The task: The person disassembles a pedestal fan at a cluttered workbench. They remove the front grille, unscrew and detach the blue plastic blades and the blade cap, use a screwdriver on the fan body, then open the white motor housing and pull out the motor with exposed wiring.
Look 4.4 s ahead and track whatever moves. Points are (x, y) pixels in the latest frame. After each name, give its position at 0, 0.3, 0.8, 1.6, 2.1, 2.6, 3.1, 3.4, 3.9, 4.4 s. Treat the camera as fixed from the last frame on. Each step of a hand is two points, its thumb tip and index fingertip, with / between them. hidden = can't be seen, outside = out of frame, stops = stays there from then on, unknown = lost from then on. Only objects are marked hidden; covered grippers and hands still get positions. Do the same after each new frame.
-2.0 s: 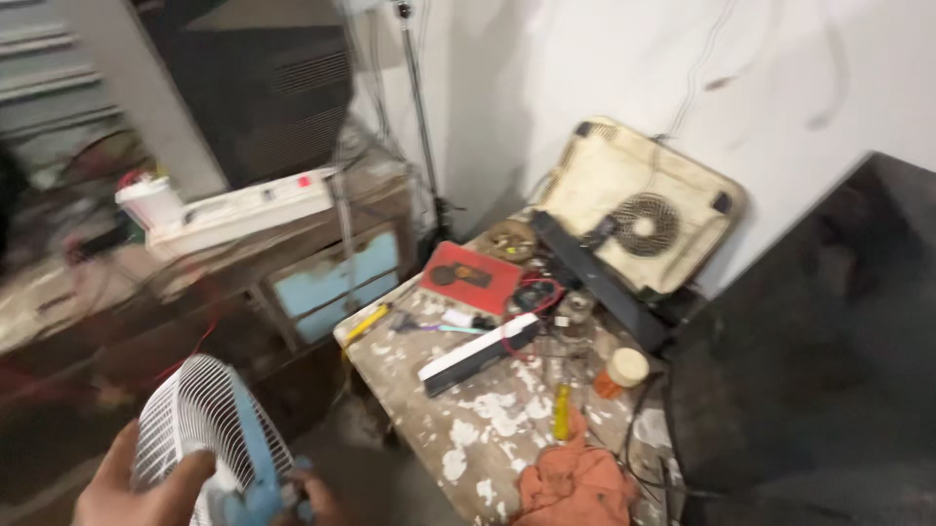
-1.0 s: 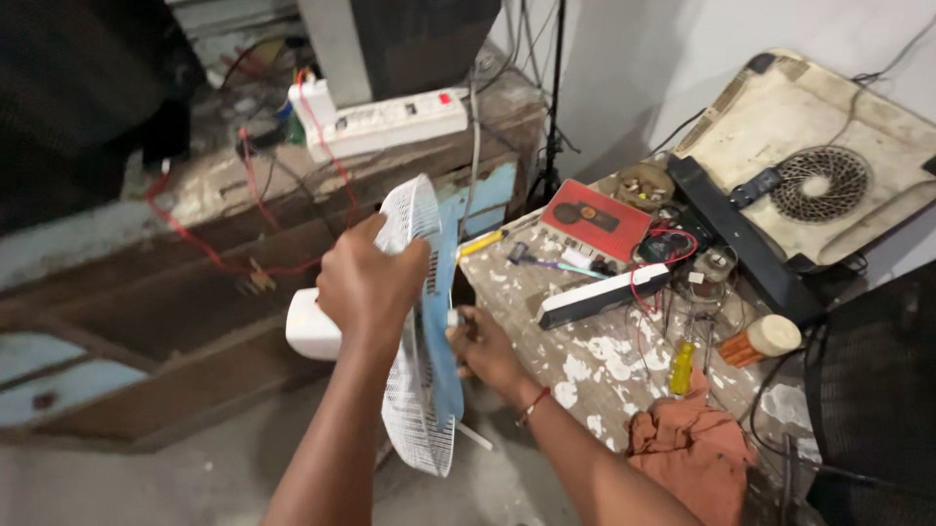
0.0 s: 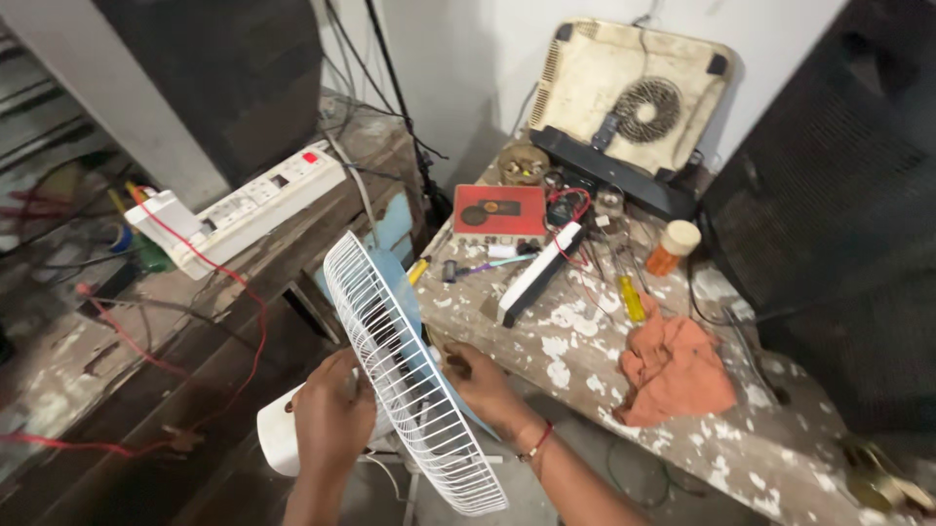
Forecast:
white pedestal fan with wire grille: (383, 402) (395, 405) (317, 386) (304, 360) (297, 355) (317, 364) (302, 373) (299, 369) (304, 356) (294, 362)
blue plastic fan blades: (417, 358) (424, 372) (378, 381) (356, 362) (362, 361) (361, 360) (351, 360) (362, 356) (359, 354) (341, 347)
white round blade cap: hidden hidden (397, 368) (376, 365) (384, 361) (379, 359) (375, 357) (381, 348) hidden hidden
left hand: (366, 368)/(362, 347) (372, 312)/(351, 303) (289, 329)/(277, 286) (238, 314)/(235, 273) (245, 306)/(240, 263) (252, 310)/(262, 272) (235, 310)/(229, 264) (248, 282)/(254, 247) (306, 313)/(332, 303) (307, 297)/(306, 297)
right hand: (438, 369)/(441, 348) (468, 379)/(458, 356) (421, 424)/(407, 407) (377, 369)/(371, 351) (379, 366)/(381, 346) (377, 354)/(390, 363) (370, 357)/(387, 354) (377, 351)/(391, 352) (374, 342)/(391, 357) (372, 344)/(387, 351)

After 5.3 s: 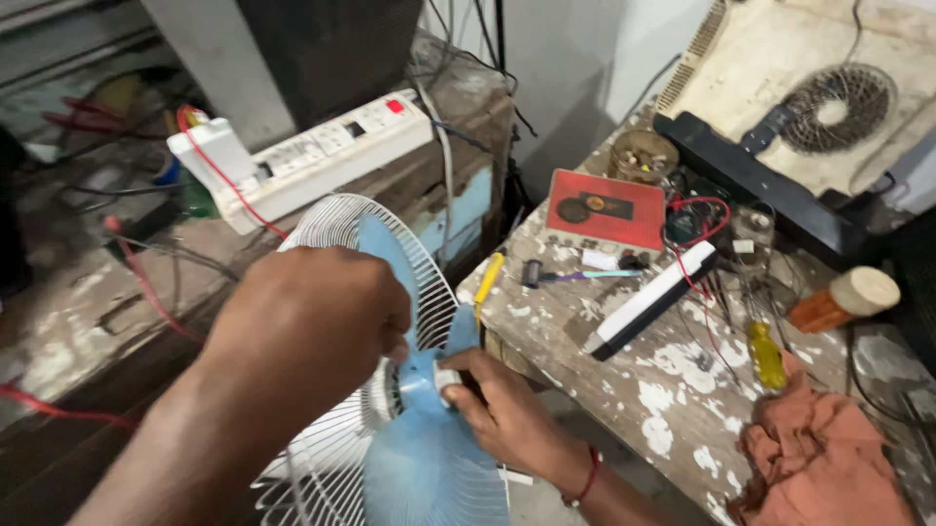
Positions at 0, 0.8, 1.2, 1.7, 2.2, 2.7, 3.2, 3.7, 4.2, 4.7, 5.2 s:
white pedestal fan with wire grille: (369, 397) (372, 423) (375, 420) (376, 415) (375, 416) (367, 419) (370, 424) (357, 448) (349, 449) (358, 454) (365, 451)
blue plastic fan blades: (418, 380) (422, 397) (424, 397) (421, 395) (421, 392) (415, 398) (418, 414) (413, 426) stops
white round blade cap: (445, 377) (450, 381) (453, 383) (448, 394) (448, 396) (447, 398) (438, 403) (443, 406) (440, 411) (443, 418) (447, 426)
left hand: (381, 332)/(393, 339) (437, 312)/(358, 307) (387, 305)/(350, 313) (390, 312)/(351, 318) (388, 318)/(347, 318) (379, 327)/(342, 321) (378, 335)/(332, 347) (369, 357)/(321, 363) (364, 356)/(328, 360) (372, 360)/(339, 361) (381, 365)/(346, 376)
right hand: (453, 390)/(451, 367) (450, 364)/(470, 377) (453, 372)/(469, 390) (447, 382)/(462, 386) (446, 380)/(460, 382) (446, 414)/(454, 382) (443, 394)/(453, 393) (432, 416)/(451, 390) (434, 419)/(461, 404) (443, 396)/(455, 425) (449, 441)/(457, 408)

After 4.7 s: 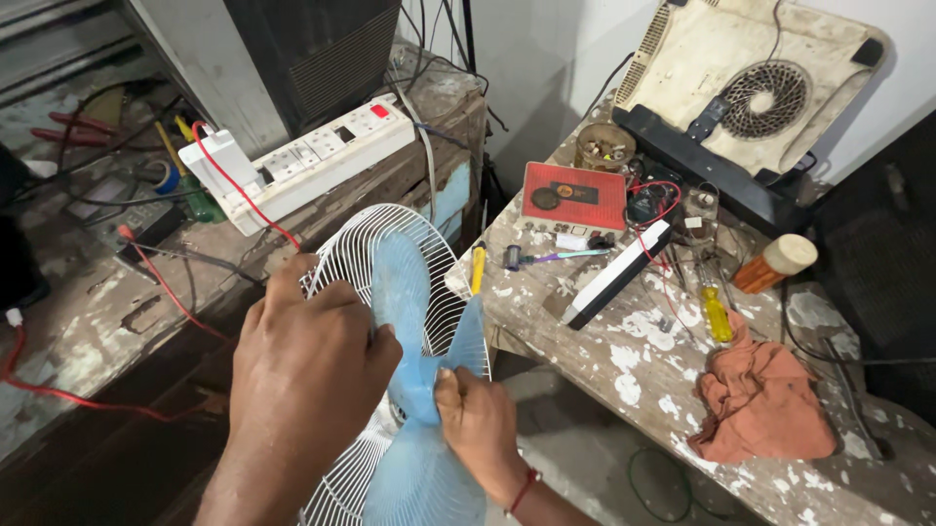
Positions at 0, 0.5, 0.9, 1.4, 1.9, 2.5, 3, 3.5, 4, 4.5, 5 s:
white pedestal fan with wire grille: (380, 412) (387, 409) (388, 413) (390, 413) (392, 412) (394, 411) (393, 414) (394, 414) (400, 413) (403, 416) (407, 420)
blue plastic fan blades: (420, 389) (425, 390) (423, 388) (427, 387) (427, 386) (430, 385) (432, 388) (435, 387) (440, 388) (443, 390) (448, 391)
white round blade cap: (443, 388) (447, 394) (450, 392) (451, 390) (452, 391) (452, 390) (453, 391) (457, 389) (463, 386) stops
left hand: (386, 334)/(357, 337) (394, 338)/(363, 349) (391, 337)/(363, 343) (394, 339)/(368, 343) (394, 339)/(369, 345) (398, 338)/(371, 347) (398, 341)/(370, 350) (401, 338)/(371, 346) (417, 329)/(381, 336) (417, 332)/(386, 336) (423, 336)/(393, 337)
right hand: (441, 370)/(452, 396) (450, 406)/(456, 377) (451, 406)/(456, 374) (464, 386)/(467, 371) (461, 370)/(466, 382) (461, 394)/(464, 374) (460, 372)/(471, 401) (464, 399)/(466, 379) (473, 405)/(464, 374) (469, 401)/(471, 369) (474, 370)/(483, 396)

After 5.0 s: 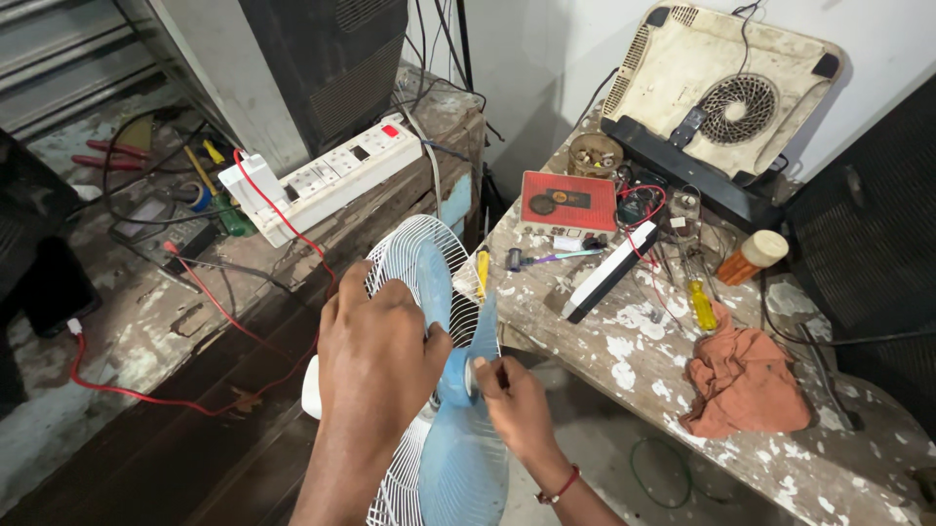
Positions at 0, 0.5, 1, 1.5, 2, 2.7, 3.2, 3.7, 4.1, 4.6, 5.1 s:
white pedestal fan with wire grille: (420, 406) (419, 409) (421, 407) (425, 408) (422, 391) (414, 381) (406, 359) stops
blue plastic fan blades: (456, 377) (454, 377) (454, 378) (465, 381) (463, 375) (488, 394) (461, 367) stops
white round blade cap: (474, 377) (473, 376) (476, 375) (494, 373) (516, 358) (582, 355) (601, 417) (648, 375) (638, 347) (618, 329) (625, 322)
left hand: (434, 329)/(407, 331) (430, 331)/(406, 333) (432, 332)/(408, 330) (440, 336)/(413, 331) (456, 316)/(420, 303) (492, 320)/(476, 273) (559, 406)/(561, 395) (600, 380)/(594, 374) (594, 367)/(587, 363) (596, 349)/(588, 329) (602, 368)/(581, 353)
right hand: (477, 362)/(486, 386) (475, 379)/(480, 368) (476, 386)/(479, 369) (510, 359)/(497, 383) (534, 361)/(517, 354) (574, 361)/(576, 328) (574, 426)/(604, 404) (645, 402)/(657, 357) (640, 360)/(640, 341) (613, 340)/(614, 330) (636, 348)/(637, 338)

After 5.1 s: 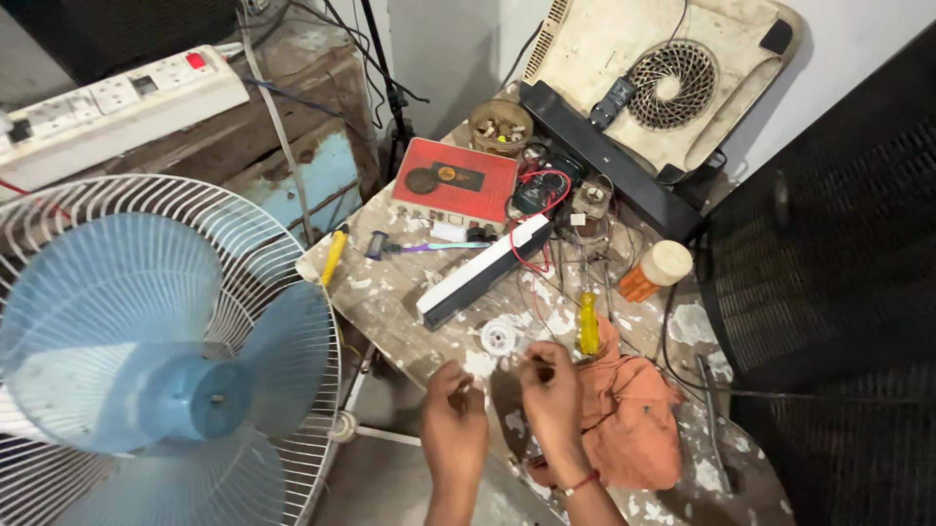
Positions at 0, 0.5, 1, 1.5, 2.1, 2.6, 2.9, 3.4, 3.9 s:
white pedestal fan with wire grille: (132, 383) (132, 383) (132, 383) (109, 397) (136, 401) (131, 397) (134, 392) (142, 388) (171, 388)
blue plastic fan blades: (205, 397) (205, 397) (205, 397) (190, 395) (226, 397) (242, 390) (253, 395) (258, 401) (298, 387)
left hand: (476, 385)/(457, 363) (444, 427)/(427, 387) (180, 479)/(171, 449) outside outside outside outside outside (75, 415)/outside
right hand: (524, 362)/(528, 351) (498, 401)/(500, 391) (291, 431)/(314, 393) (219, 438)/(230, 349) (258, 438)/(252, 351) (248, 402)/(280, 351) (281, 424)/(293, 343) (292, 433)/(290, 351) (304, 379)/(352, 331)

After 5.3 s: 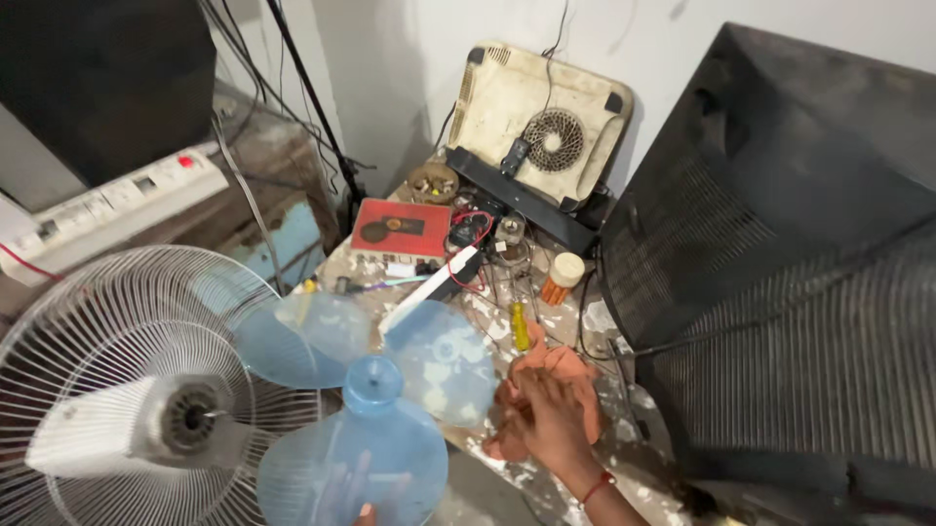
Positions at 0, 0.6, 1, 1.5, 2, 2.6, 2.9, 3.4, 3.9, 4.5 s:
blue plastic fan blades: (373, 387) (359, 402) (342, 384) (397, 352) (463, 330) (484, 358) stops
orange cloth rag: (553, 397) (578, 411) stops
left hand: (356, 463)/(349, 425) (348, 499)/(331, 467) (349, 495)/(334, 461) (403, 459)/(384, 415) (491, 432)/(458, 406) (417, 401)/(392, 389) (385, 397)/(374, 382) (406, 372)/(395, 362) (421, 366)/(401, 348) (285, 364)/(247, 337)
right hand: (512, 410)/(521, 376) (495, 306)/(503, 309) (504, 321)/(512, 318) (546, 379)/(560, 381) (522, 369)/(534, 342) (549, 380)/(559, 347) (543, 386)/(548, 357) (522, 370)/(532, 342) (495, 361)/(499, 338) (407, 358)/(407, 331)

